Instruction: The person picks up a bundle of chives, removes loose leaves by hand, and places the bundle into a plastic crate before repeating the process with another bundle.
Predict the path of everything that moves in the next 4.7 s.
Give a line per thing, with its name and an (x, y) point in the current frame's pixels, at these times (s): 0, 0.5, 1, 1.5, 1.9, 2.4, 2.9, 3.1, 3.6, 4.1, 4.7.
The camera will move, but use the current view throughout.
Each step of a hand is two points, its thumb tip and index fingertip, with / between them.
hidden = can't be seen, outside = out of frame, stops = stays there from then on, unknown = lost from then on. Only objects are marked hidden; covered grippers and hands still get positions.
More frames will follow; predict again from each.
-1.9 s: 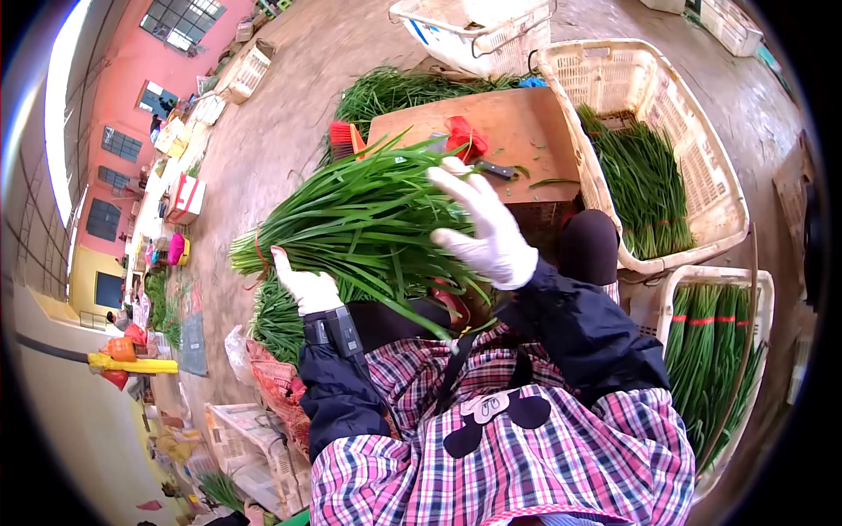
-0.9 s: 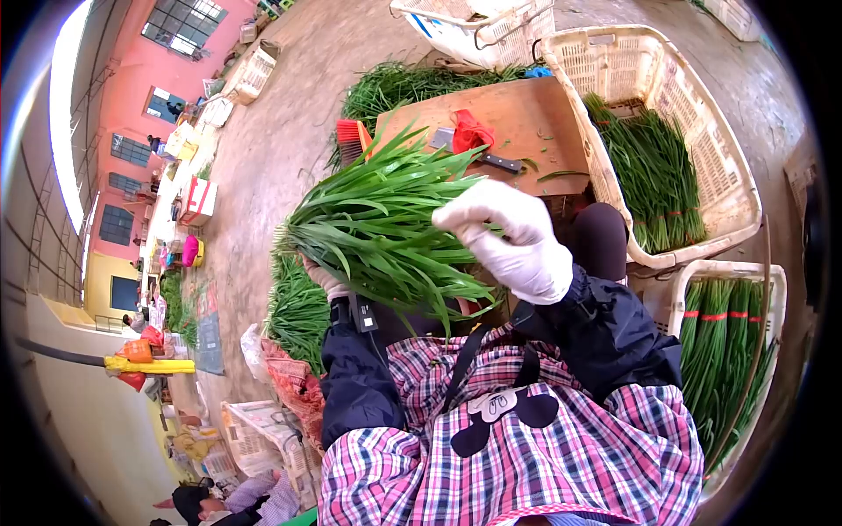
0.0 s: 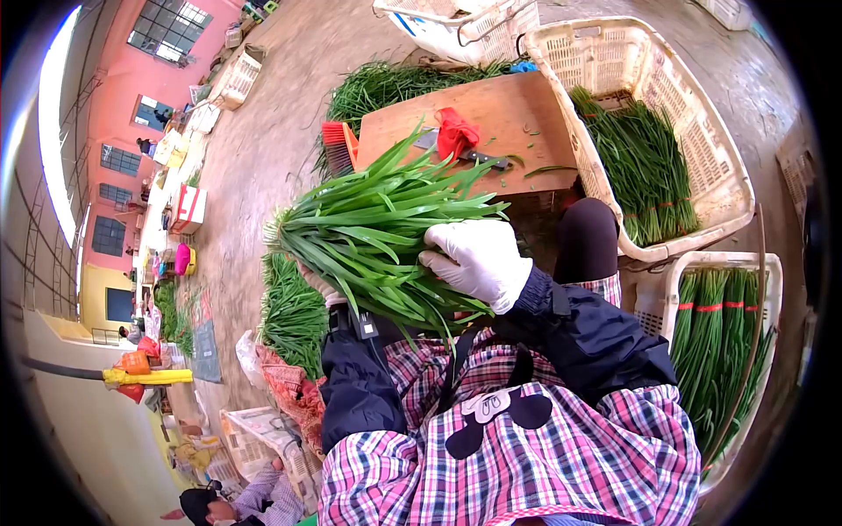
right hand: (428, 258)/(436, 244) (429, 259)/(432, 255) (522, 272)/(497, 271) (448, 245)/(455, 231) (452, 234)/(460, 227) (469, 286)/(451, 269) (420, 329)/(426, 320) (427, 350)/(415, 346) (423, 237)/(412, 219) (420, 246)/(417, 232) (403, 242)/(412, 151)

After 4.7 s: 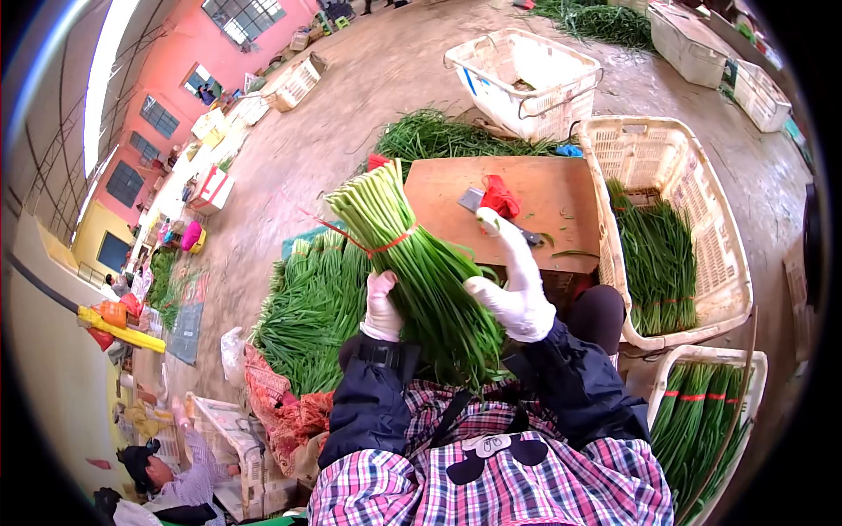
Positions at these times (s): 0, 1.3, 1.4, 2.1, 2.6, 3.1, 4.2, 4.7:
chive bundle tied with red string: (421, 283) (711, 168) (698, 181) (642, 205) (647, 191) (647, 238) stops
left hand: (392, 271)/(407, 250) (603, 218)/(610, 202) (617, 215)/(626, 198) (630, 220)/(637, 210) (630, 222)/(637, 211) (631, 222)/(638, 211) (341, 336)/(332, 326) (376, 247)/(368, 244)
right hand: (465, 291)/(489, 217) (726, 209)/(722, 184) (709, 216)/(711, 195) (652, 219)/(660, 209) (652, 211)/(664, 194) (637, 214)/(649, 201) (508, 264)/(506, 268) (506, 297)/(505, 303)

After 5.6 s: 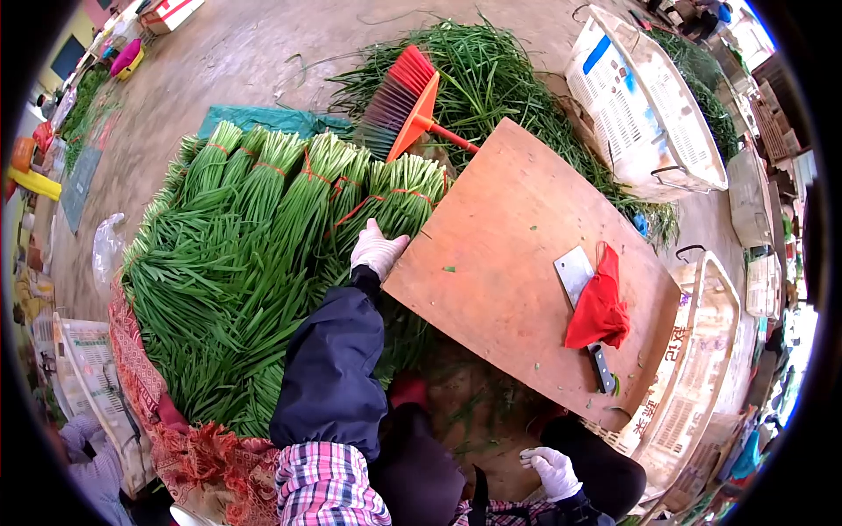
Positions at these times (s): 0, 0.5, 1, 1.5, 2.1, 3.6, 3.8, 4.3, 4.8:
chive bundle tied with red string: (392, 237) (357, 283) outside outside outside (431, 525) outside outside outside
left hand: (406, 239)/(371, 222) (335, 285)/(326, 274) outside unknown
right hand: (535, 459)/(525, 456) (529, 468)/(522, 462) outside outside/(647, 519) unknown

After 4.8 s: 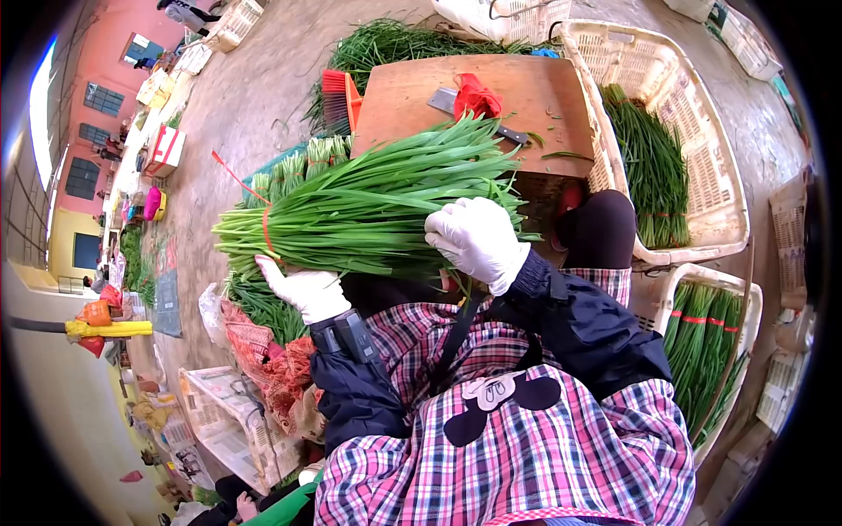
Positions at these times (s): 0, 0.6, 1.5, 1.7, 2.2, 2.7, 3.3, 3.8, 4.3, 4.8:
chive bundle tied with red string: (366, 213) (365, 208) (393, 207) (388, 212) (377, 225) (389, 228) (376, 229) (377, 233) (379, 228) (399, 166)
left hand: (254, 256)/(272, 224) (258, 250)/(275, 213) (265, 203)/(285, 168) (261, 216)/(281, 183) (259, 233)/(274, 197) (265, 228)/(287, 189) (258, 242)/(272, 209) (257, 247)/(271, 207) (260, 244)/(274, 208) (269, 206)/(290, 170)
right hand: (432, 242)/(435, 231) (449, 235)/(438, 222) (442, 287)/(425, 223) (480, 297)/(457, 255) (518, 247)/(506, 234) (465, 234)/(476, 222) (534, 243)/(523, 235) (506, 233)/(503, 218) (505, 214)/(508, 216) (440, 291)/(434, 259)

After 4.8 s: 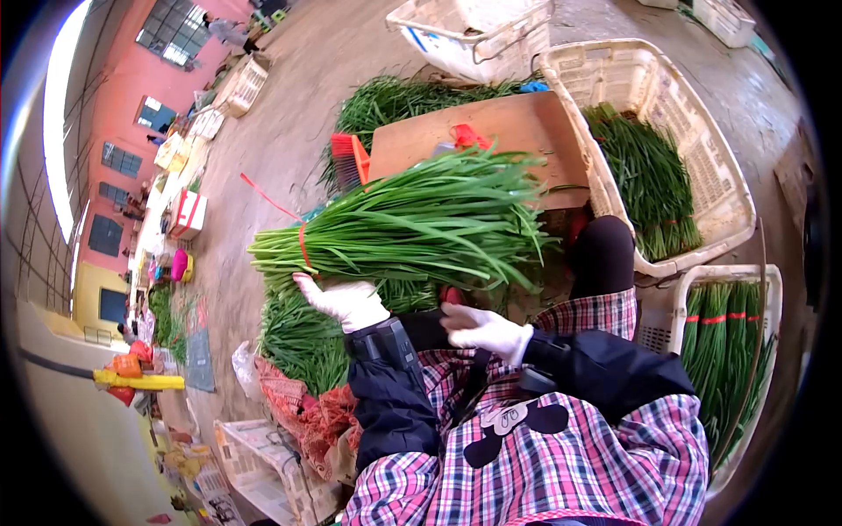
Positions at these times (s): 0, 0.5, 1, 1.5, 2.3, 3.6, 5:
chive bundle tied with red string: (401, 227) (477, 180) (441, 186) (452, 211) (461, 220) (455, 223) (453, 220)
left hand: (291, 273)/(307, 240) (392, 325)/(395, 293) (427, 240)/(438, 227) (431, 242)/(432, 224) (456, 254)/(444, 239) (447, 253)/(441, 237) (441, 266)/(428, 249)
right hand: (450, 335)/(445, 307) (523, 168)/(501, 163) (462, 201)/(463, 178) (518, 181)/(531, 167) (445, 208)/(436, 191) (436, 197)/(439, 199) (479, 253)/(496, 212)

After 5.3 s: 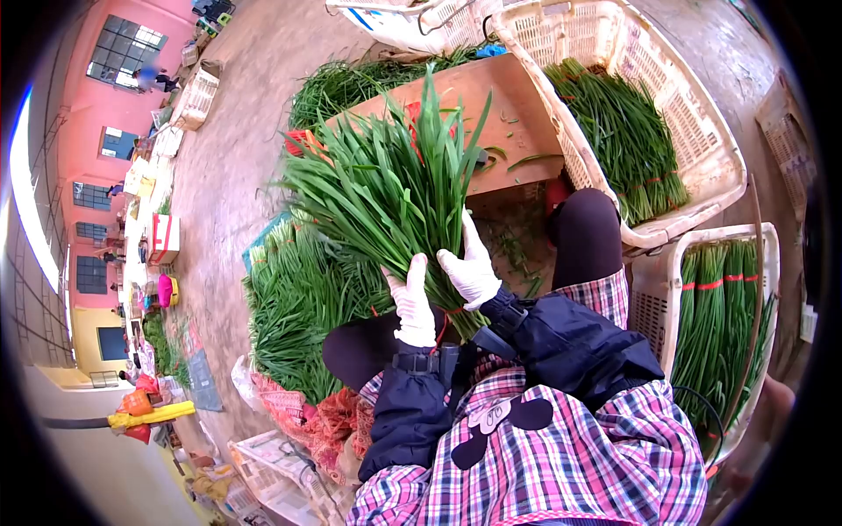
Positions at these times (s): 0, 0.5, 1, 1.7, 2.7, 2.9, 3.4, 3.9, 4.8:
chive bundle tied with red string: (408, 217) (395, 219) (389, 241) (392, 239) (391, 241) (392, 240) (397, 237) (387, 227) (407, 227)
left hand: (419, 256)/(396, 243) (391, 259)/(391, 241) (370, 272)/(387, 251) (374, 274)/(391, 252) (384, 278)/(402, 256) (384, 277)/(403, 257) (384, 276)/(403, 259) (373, 274)/(391, 254) (386, 280)/(403, 258)
right hand: (444, 256)/(458, 203) (426, 281)/(431, 218) (456, 223)/(472, 169) (431, 228)/(424, 218) (392, 242)/(407, 228) (395, 242)/(405, 232) (417, 258)/(419, 254) (454, 286)/(448, 281) (392, 206)/(392, 192)

